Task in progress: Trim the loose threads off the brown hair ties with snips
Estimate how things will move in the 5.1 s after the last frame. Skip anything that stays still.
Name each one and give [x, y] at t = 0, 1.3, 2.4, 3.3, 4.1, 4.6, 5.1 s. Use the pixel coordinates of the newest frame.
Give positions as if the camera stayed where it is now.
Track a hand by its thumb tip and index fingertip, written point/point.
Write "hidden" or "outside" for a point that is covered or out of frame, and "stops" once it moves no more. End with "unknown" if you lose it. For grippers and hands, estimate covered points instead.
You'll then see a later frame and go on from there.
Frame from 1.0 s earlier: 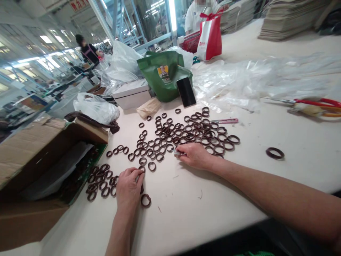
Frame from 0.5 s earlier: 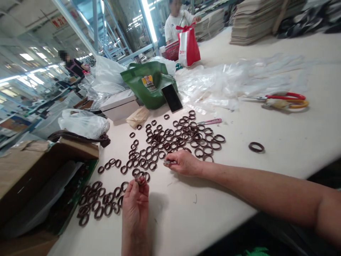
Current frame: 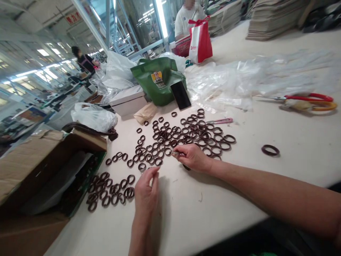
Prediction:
small metal thread snips: [177, 154] [173, 170] [175, 161] [179, 152] [175, 155] [176, 155] [178, 151]
brown hair tie: hidden hidden hidden [154, 161] [152, 159] [168, 159] [170, 158]
left hand: [157, 174]/[159, 168] [135, 160]/[136, 160] [143, 160]/[144, 159] [151, 163]/[152, 162] [151, 159]/[149, 162] [169, 160]/[164, 159] [171, 158]/[161, 154]
right hand: [174, 156]/[174, 157] [177, 170]/[174, 172] [175, 163]/[171, 162] [173, 153]/[174, 156] [170, 161]/[169, 159] [172, 161]/[172, 161] [173, 156]/[169, 154]

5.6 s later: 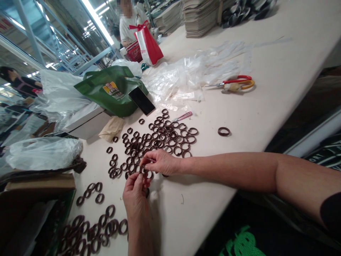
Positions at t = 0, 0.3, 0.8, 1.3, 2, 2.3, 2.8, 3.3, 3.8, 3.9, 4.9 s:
small metal thread snips: [149, 161] [149, 161] [149, 162] [146, 162] [144, 170] [144, 167] [148, 168] [144, 171] [145, 170] [145, 170] [147, 167]
brown hair tie: [144, 171] [143, 172] [144, 171] [145, 174] [137, 177] [137, 175] [140, 174] [138, 179] [141, 180] [141, 180] [145, 178]
left hand: [142, 173]/[139, 174] [142, 174]/[137, 175] [145, 176]/[138, 167] [140, 178]/[137, 176] [134, 182]/[133, 179] [135, 183]/[134, 178] [137, 178]/[135, 176] [135, 179]/[133, 179] [140, 179]/[137, 178] [140, 179]/[137, 178] [144, 179]/[142, 177]
right hand: [145, 168]/[141, 168] [147, 168]/[142, 168] [145, 171]/[143, 172] [141, 165]/[147, 173] [141, 176]/[148, 170] [142, 174]/[143, 170] [143, 178]/[144, 177] [143, 175]/[148, 173] [143, 173]/[150, 169] [143, 173]/[151, 169] [146, 173]/[146, 170]

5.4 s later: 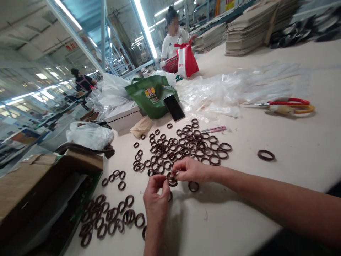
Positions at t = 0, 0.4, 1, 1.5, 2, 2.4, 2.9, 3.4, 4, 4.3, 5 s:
small metal thread snips: [177, 171] [179, 159] [174, 188] [175, 173] [174, 215] [174, 201] [173, 187] [171, 179] [176, 169] [175, 164] [175, 173]
brown hair tie: [171, 176] [157, 178] hidden hidden hidden hidden hidden hidden hidden hidden hidden
brown hair tie: hidden hidden [147, 234] [160, 218] [125, 215] hidden hidden hidden hidden hidden hidden
brown hair tie: hidden hidden hidden hidden hidden hidden hidden [148, 192] [167, 177] [172, 176] [161, 178]
left hand: [168, 180]/[166, 180] [154, 181]/[153, 180] outside [162, 222]/[158, 206] [127, 222]/[126, 220] [117, 220]/[124, 215] [135, 183]/[136, 181] [148, 191]/[149, 194] [167, 176]/[167, 178] [171, 181]/[171, 181] [158, 180]/[154, 183]
right hand: [177, 179]/[174, 180] [176, 164]/[175, 165] [176, 188]/[172, 188] [176, 175]/[169, 173] [177, 212]/[169, 214] unknown

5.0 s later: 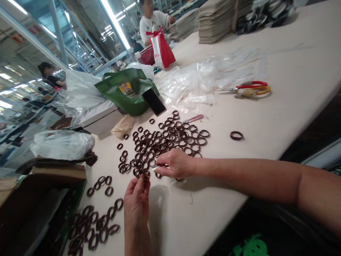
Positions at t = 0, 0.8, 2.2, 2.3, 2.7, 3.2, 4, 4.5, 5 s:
small metal thread snips: [159, 167] [157, 173] [157, 174] [157, 173] [157, 172] [156, 165] [158, 165] [159, 163] [159, 168]
brown hair tie: [145, 176] [150, 178] [151, 179] [151, 179] [150, 177] [145, 176] [158, 180] [155, 176] [148, 179]
left hand: [142, 179]/[140, 182] [150, 177]/[146, 180] [150, 179]/[146, 182] [151, 178]/[146, 181] [149, 177]/[145, 181] [144, 177]/[141, 178] [156, 185]/[155, 187] [153, 177]/[151, 176] [153, 177]/[150, 179]
right hand: [155, 171]/[162, 170] [155, 178]/[163, 175] [156, 177]/[159, 177] [156, 177]/[160, 177] [155, 176]/[162, 174] [154, 168]/[163, 167] [154, 175]/[152, 174] [153, 177]/[156, 172] [153, 177]/[157, 173]

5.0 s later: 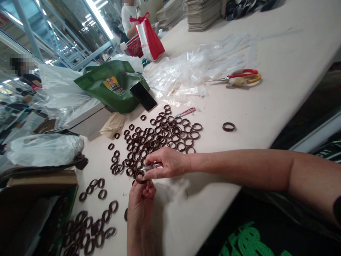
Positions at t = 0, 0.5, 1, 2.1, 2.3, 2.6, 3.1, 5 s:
small metal thread snips: [151, 167] [151, 170] [153, 172] [150, 133] [156, 118] [154, 123] [150, 184] hidden
brown hair tie: [141, 178] [140, 180] [145, 179] [145, 175] [149, 168] [107, 210] [94, 244] hidden
left hand: [145, 177]/[144, 178] [143, 180]/[141, 185] [148, 178]/[146, 184] [149, 177]/[146, 182] [149, 170]/[145, 169] [99, 205]/[95, 202] [102, 244]/[97, 239] unknown
right hand: [145, 177]/[149, 172] [149, 176]/[159, 171] [151, 176]/[159, 173] [149, 136]/[157, 139] [153, 122]/[158, 128] [152, 125]/[158, 133] [150, 188]/[156, 185] unknown

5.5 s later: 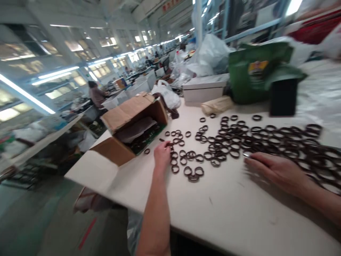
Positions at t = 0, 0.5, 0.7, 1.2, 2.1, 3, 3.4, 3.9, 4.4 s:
small metal thread snips: hidden [251, 157] [250, 157] [252, 158] [257, 162] [261, 162] [262, 159] [246, 163] [244, 165]
brown hair tie: hidden hidden hidden [175, 159] [216, 153] [249, 166] [233, 162] [233, 161] [237, 163]
left hand: [171, 144]/[170, 142] [170, 145]/[168, 143] [174, 146]/[171, 141] [174, 158]/[173, 157] [221, 156]/[212, 154] [254, 171]/[238, 166] [238, 163]/[225, 161] [236, 163]/[223, 164] [244, 167]/[230, 166]

